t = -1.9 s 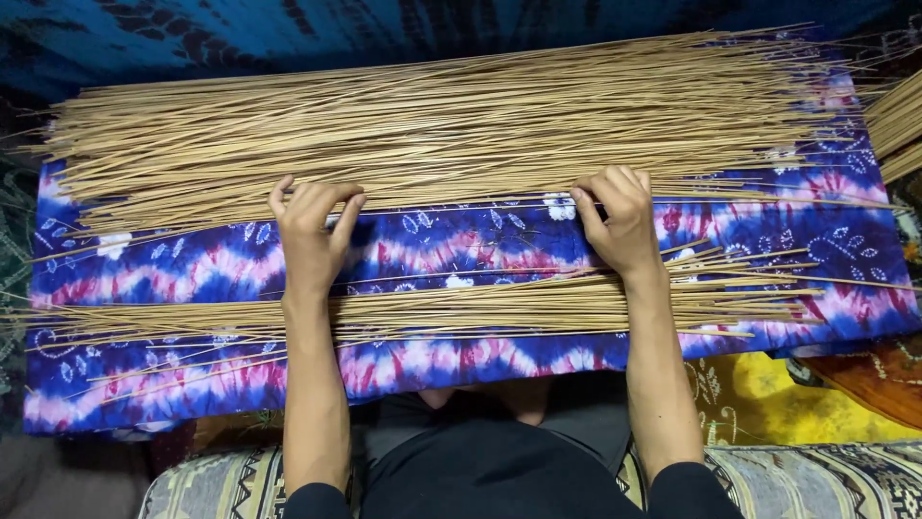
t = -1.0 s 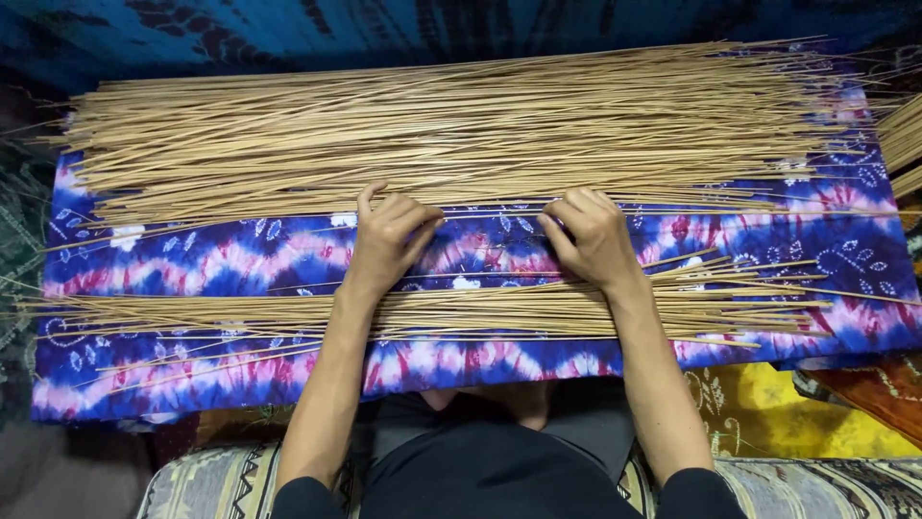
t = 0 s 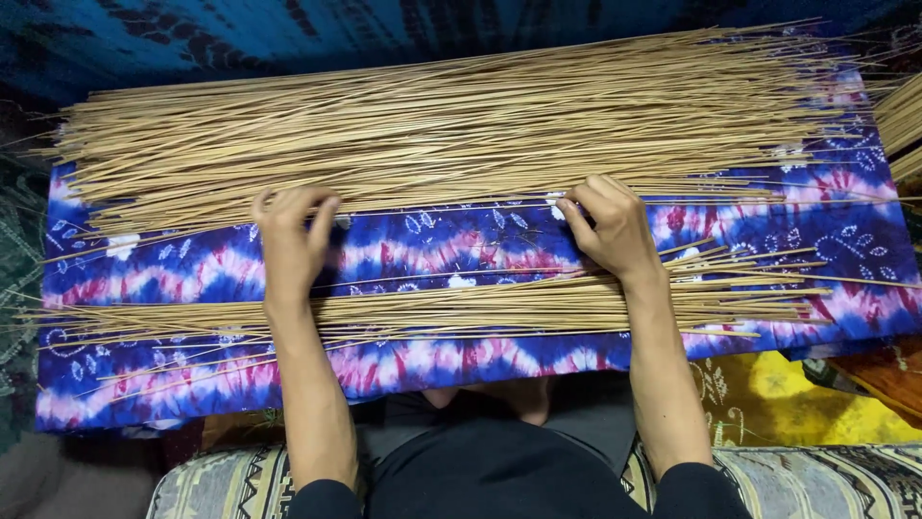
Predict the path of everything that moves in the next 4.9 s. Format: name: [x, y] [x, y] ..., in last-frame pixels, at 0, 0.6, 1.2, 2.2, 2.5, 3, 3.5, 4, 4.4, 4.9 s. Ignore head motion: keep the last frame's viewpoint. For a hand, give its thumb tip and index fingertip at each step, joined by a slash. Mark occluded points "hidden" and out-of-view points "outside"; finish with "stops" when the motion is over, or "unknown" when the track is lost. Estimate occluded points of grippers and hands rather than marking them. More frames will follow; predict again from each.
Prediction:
small bundle of thin tan reeds: [432, 311] [432, 311] [432, 311] [432, 311] [432, 311] [432, 311] [451, 307] [452, 322] [460, 346] [449, 379]
single thin tan reed: [468, 206] [484, 225] [480, 220] [478, 228] [477, 231] [474, 217] hidden hidden hidden hidden
left hand: [338, 200]/[340, 198] [460, 233]/[467, 223] [462, 224]/[456, 227] [453, 233]/[450, 235] [460, 236]/[455, 235] [415, 230]/[413, 232] [456, 338]/[452, 276] [435, 336]/[437, 312] [453, 359]/[452, 332] [441, 384]/[436, 373]
right hand: [562, 201]/[567, 207] [509, 222]/[517, 225] [529, 213]/[542, 216] [508, 226]/[520, 232] [505, 229]/[520, 235] [639, 197]/[651, 202] [597, 310]/[606, 261] [612, 323]/[624, 294] [622, 349]/[627, 317] [623, 377]/[619, 349]

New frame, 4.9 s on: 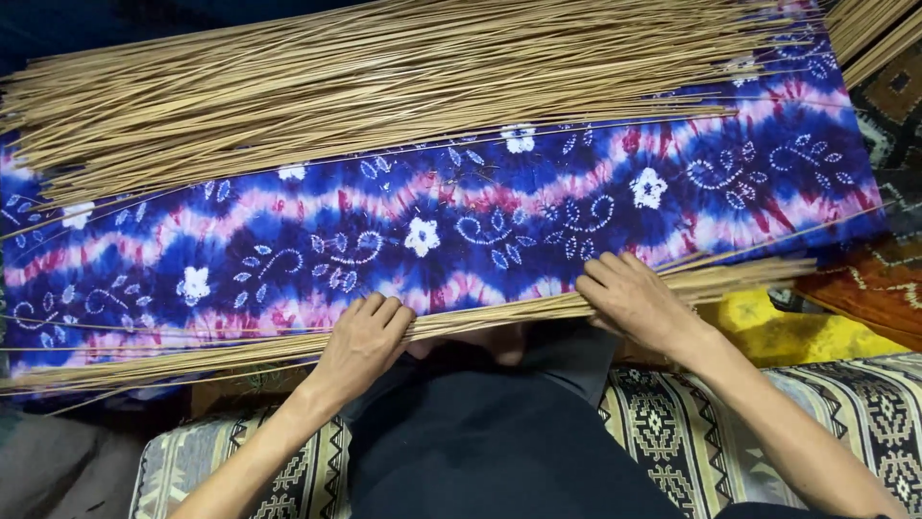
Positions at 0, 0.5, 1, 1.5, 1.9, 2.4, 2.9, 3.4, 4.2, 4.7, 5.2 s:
small bundle of thin tan reeds: [415, 327] [415, 291] [404, 239] [399, 240] [392, 238] [389, 233] [392, 226] [385, 227] [391, 242] [374, 255] [348, 253]
left hand: [409, 335]/[401, 323] [400, 312]/[391, 303] [418, 253]/[399, 253] [411, 253]/[395, 264] [406, 248]/[397, 262] [398, 242]/[393, 258] [400, 239]/[383, 252] [386, 238]/[371, 252] [416, 259]/[399, 252] [379, 272]/[363, 268] [345, 277]/[342, 277]
right hand: [595, 318]/[589, 289] [626, 272]/[607, 234] [546, 224]/[540, 185] [512, 248]/[544, 239] [487, 255]/[502, 268] [497, 262]/[485, 247] [511, 215]/[500, 227] [537, 233]/[547, 215] [631, 212]/[634, 174] [857, 177]/[812, 142] [799, 208]/[782, 207]

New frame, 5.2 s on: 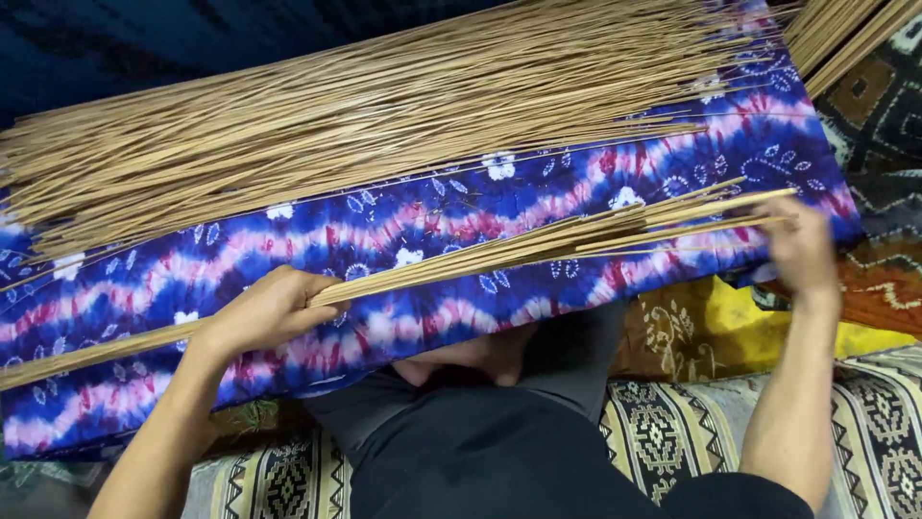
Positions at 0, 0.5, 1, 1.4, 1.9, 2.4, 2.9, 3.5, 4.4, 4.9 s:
small bundle of thin tan reeds: [329, 296] [350, 283] [349, 280] [345, 284] [344, 280] [314, 283] [295, 288] [282, 299] [285, 314] [305, 312]
left hand: [329, 318]/[326, 318] [381, 294]/[353, 297] [364, 293]/[344, 300] [425, 282]/[397, 280] [428, 279]/[411, 281] [489, 267]/[466, 258] [514, 266]/[499, 254] [537, 249]/[522, 233] [481, 283]/[484, 249] [502, 323]/[505, 261]
right hand: [766, 210]/[750, 210] [658, 249]/[648, 235] [820, 164]/[750, 165] [771, 153]/[680, 154] [860, 189]/[764, 171] [730, 153]/[638, 147] [707, 160]/[620, 143] [562, 244]/[573, 168] [588, 250]/[609, 204] [600, 269]/[621, 205]

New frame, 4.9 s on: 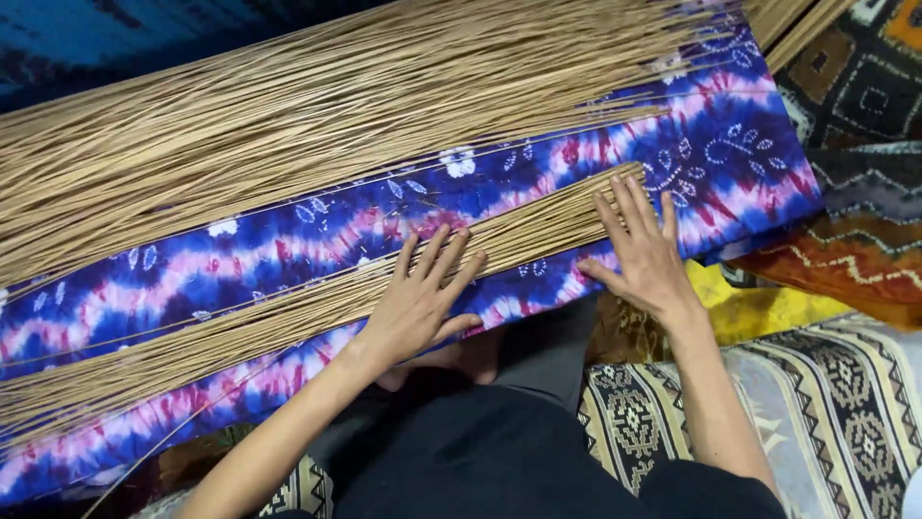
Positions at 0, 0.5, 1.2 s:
small bundle of thin tan reeds: [274, 324] [288, 310] [295, 310]
left hand: [481, 321]/[481, 258] [481, 313]/[476, 248] [486, 299]/[484, 243]
right hand: [575, 261]/[594, 195] [606, 244]/[624, 208] [613, 221]/[625, 210]

